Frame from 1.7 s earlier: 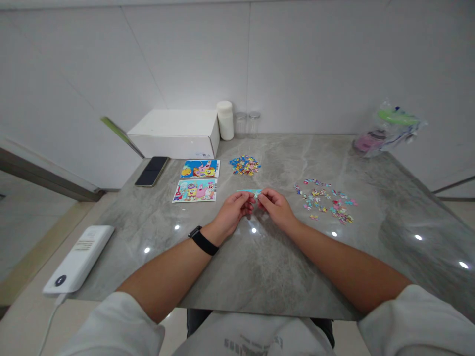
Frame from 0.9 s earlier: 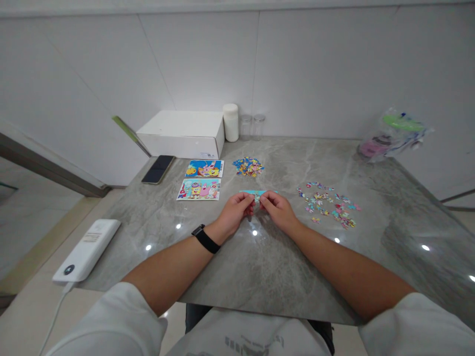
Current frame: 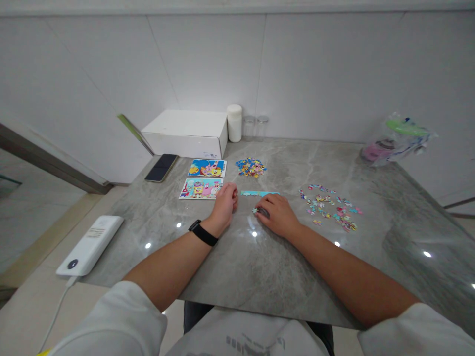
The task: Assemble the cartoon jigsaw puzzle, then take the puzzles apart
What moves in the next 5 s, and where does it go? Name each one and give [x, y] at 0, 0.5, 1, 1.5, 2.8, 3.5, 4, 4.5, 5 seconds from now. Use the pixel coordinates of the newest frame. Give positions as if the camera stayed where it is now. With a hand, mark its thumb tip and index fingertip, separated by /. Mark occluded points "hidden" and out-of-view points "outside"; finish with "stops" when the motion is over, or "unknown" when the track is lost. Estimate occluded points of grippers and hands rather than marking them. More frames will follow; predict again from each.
dark-patterned multicoloured jigsaw piece: hidden hidden hidden hidden hidden [310, 194] [275, 199] [264, 206] [262, 200]
left hand: [239, 184]/[235, 192] [237, 185]/[234, 194] [238, 185]/[234, 197] [247, 192]/[235, 209] [258, 206]/[247, 220] [258, 204]/[247, 219] [256, 199]/[253, 207] [262, 207]/[259, 211] [260, 200]/[255, 206]
right hand: [256, 214]/[256, 209] [258, 214]/[256, 215] [257, 215]/[257, 215] [257, 211]/[265, 221] [341, 197]/[336, 197] [309, 204]/[309, 199] [276, 198]/[278, 197] [265, 203]/[265, 204] [267, 205]/[265, 200]

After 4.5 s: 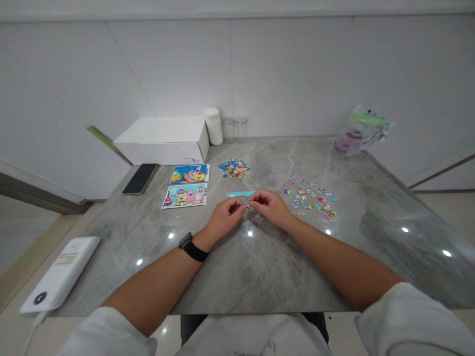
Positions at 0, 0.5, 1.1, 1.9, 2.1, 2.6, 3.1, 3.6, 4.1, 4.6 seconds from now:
left hand: [246, 207]/[244, 211] [243, 201]/[240, 207] [247, 204]/[243, 210] [239, 211]/[239, 211] [239, 212]/[239, 212] [239, 212]/[240, 213] [237, 198]/[234, 211] [242, 204]/[234, 217] [243, 205]/[236, 218] [244, 206]/[238, 219]
right hand: [249, 203]/[250, 203] [250, 204]/[248, 200] [249, 208]/[247, 207] [248, 214]/[246, 214] [247, 215]/[245, 215] [248, 215]/[245, 215] [257, 198]/[253, 199] [332, 164]/[330, 159] [338, 193]/[333, 191] [337, 198]/[334, 194]

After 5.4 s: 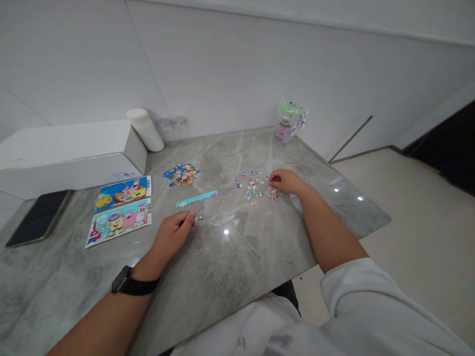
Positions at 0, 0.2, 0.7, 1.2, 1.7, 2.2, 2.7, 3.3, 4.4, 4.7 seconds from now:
pale multicoloured jigsaw piece: hidden hidden hidden hidden [275, 186] [260, 174] [191, 203] [192, 205] stops
left hand: [194, 214]/[192, 228] [195, 215]/[193, 228] [196, 215]/[193, 228] [196, 215]/[194, 229] [196, 215]/[193, 229] [196, 216]/[195, 230] [191, 213]/[193, 219] [192, 209]/[194, 211] [191, 209]/[190, 216] [191, 208]/[191, 215]
right hand: [271, 184]/[270, 184] [276, 182]/[275, 182] [271, 182]/[270, 182] [278, 183]/[276, 183] [278, 191]/[277, 190] [259, 176]/[261, 176] [189, 201]/[195, 201] [191, 205]/[196, 207] [192, 208]/[199, 210] [194, 201]/[198, 205]

